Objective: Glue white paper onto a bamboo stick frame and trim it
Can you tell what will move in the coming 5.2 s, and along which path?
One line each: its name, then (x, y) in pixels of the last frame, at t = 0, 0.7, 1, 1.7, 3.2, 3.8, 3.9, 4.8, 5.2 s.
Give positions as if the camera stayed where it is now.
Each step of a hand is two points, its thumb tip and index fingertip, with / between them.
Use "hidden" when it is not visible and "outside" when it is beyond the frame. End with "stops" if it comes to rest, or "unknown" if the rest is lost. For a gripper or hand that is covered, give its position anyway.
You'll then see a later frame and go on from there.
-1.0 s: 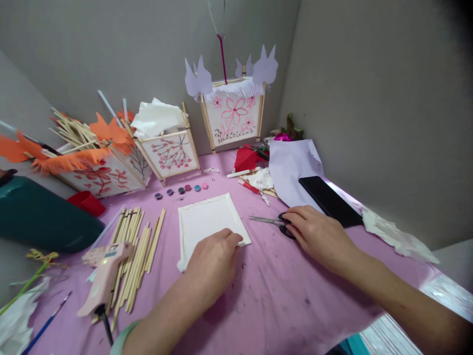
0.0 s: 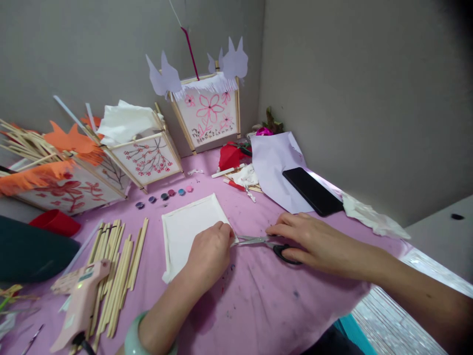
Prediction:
white paper-covered square frame: (196, 231) (195, 231) (195, 231) (195, 232) (200, 234) (192, 227) (196, 239) (198, 259) (198, 258)
black-handled scissors: (269, 242) (267, 241) (265, 240) (257, 239) (258, 224) (268, 223) (266, 224) (287, 253) (279, 259)
left hand: (227, 236)/(230, 242) (229, 237)/(230, 242) (225, 239)/(230, 241) (223, 240)/(231, 241) (193, 225)/(201, 213) (150, 226)/(152, 222) (148, 252)/(147, 235) (240, 251)/(244, 255) (240, 249)/(242, 254)
right hand: (283, 250)/(267, 237) (280, 247)/(264, 239) (277, 248)/(264, 240) (269, 240)/(262, 242) (268, 227)/(260, 224) (278, 227)/(272, 222) (276, 227)/(271, 224) (303, 263)/(283, 246) (293, 268)/(275, 252)

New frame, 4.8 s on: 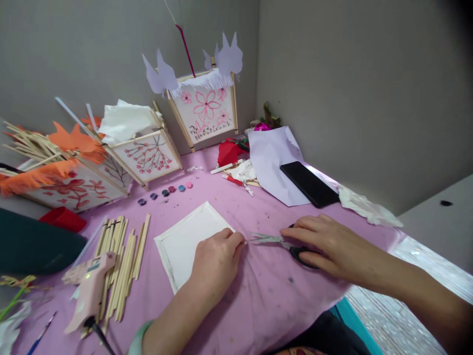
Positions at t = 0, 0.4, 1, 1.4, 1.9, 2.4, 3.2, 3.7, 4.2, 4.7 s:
black-handled scissors: (282, 243) (275, 248) (265, 246) (265, 244) (262, 216) (264, 211) stops
left hand: (238, 242)/(242, 246) (238, 240)/(240, 245) (236, 240)/(239, 247) (222, 233)/(227, 236) (222, 266)/(235, 266) (224, 260)/(231, 268) (191, 237)/(193, 246) (178, 230)/(184, 227) (186, 227)/(181, 238) (193, 230)/(197, 234)
right hand: (298, 251)/(279, 236) (289, 257)/(272, 242) (276, 255)/(266, 247) (278, 245)/(266, 243) (264, 222)/(263, 228) (244, 241)/(248, 242) (224, 213)/(239, 222) (227, 220)/(235, 229) (227, 221)/(235, 227) (235, 251)/(244, 259)

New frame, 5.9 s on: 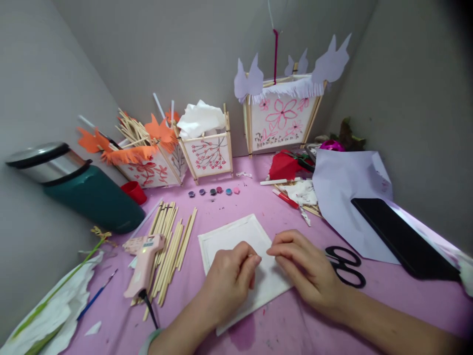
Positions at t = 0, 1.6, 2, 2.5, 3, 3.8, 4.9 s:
white paper-covered square frame: (242, 266) (241, 268) (243, 262) (253, 255) (252, 255) (250, 263) (258, 272)
left hand: (258, 257)/(256, 275) (215, 330)/(210, 325) (205, 329)/(218, 322) (205, 216)/(207, 222) (202, 223)/(202, 216) (204, 225)/(201, 218) (213, 225)/(218, 239)
right hand: (284, 262)/(268, 256) (280, 293)/(283, 297) (292, 281)/(291, 284) (287, 206)/(284, 211) (287, 213)/(280, 205) (280, 219)/(269, 211) (281, 217)/(294, 235)

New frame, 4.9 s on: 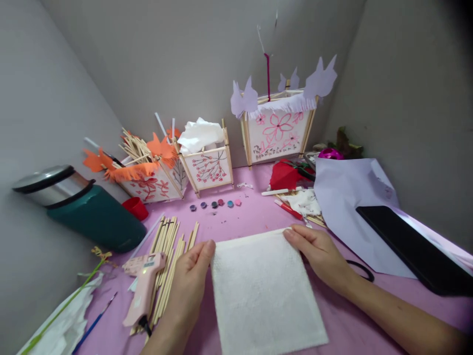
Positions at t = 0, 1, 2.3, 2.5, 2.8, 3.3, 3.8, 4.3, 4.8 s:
white paper-covered square frame: (265, 294) (261, 288) (243, 220) (245, 220) (250, 217) (250, 244) (267, 285) (269, 289) (274, 291)
left hand: (216, 242)/(221, 257) (215, 243)/(213, 235) (218, 241)/(222, 251) (219, 240)/(228, 248) (206, 241)/(211, 229) (198, 257)/(205, 247) (206, 237)/(220, 237) (221, 244)/(221, 263) (224, 248)/(224, 260)
right hand: (284, 231)/(300, 250) (286, 231)/(302, 249) (285, 226)/(288, 250) (283, 228)/(293, 256) (287, 219)/(298, 245) (301, 221)/(293, 233) (284, 230)/(293, 245) (284, 230)/(294, 245) (294, 219)/(293, 244)

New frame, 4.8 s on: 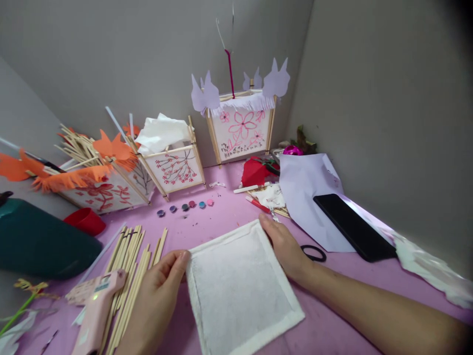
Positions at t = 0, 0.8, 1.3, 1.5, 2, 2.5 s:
white paper-covered square frame: (241, 290) (240, 291) (240, 295) (241, 296) (175, 246) (220, 280)
left hand: (190, 254)/(192, 266) (195, 253)/(193, 268) (202, 256)/(204, 263) (202, 255)/(206, 265) (134, 242)/(139, 233) (182, 244)/(187, 245)
right hand: (259, 215)/(258, 239) (245, 230)/(253, 242) (243, 234)/(244, 243) (243, 232)/(245, 243) (260, 246)/(264, 247) (243, 242)/(246, 257)

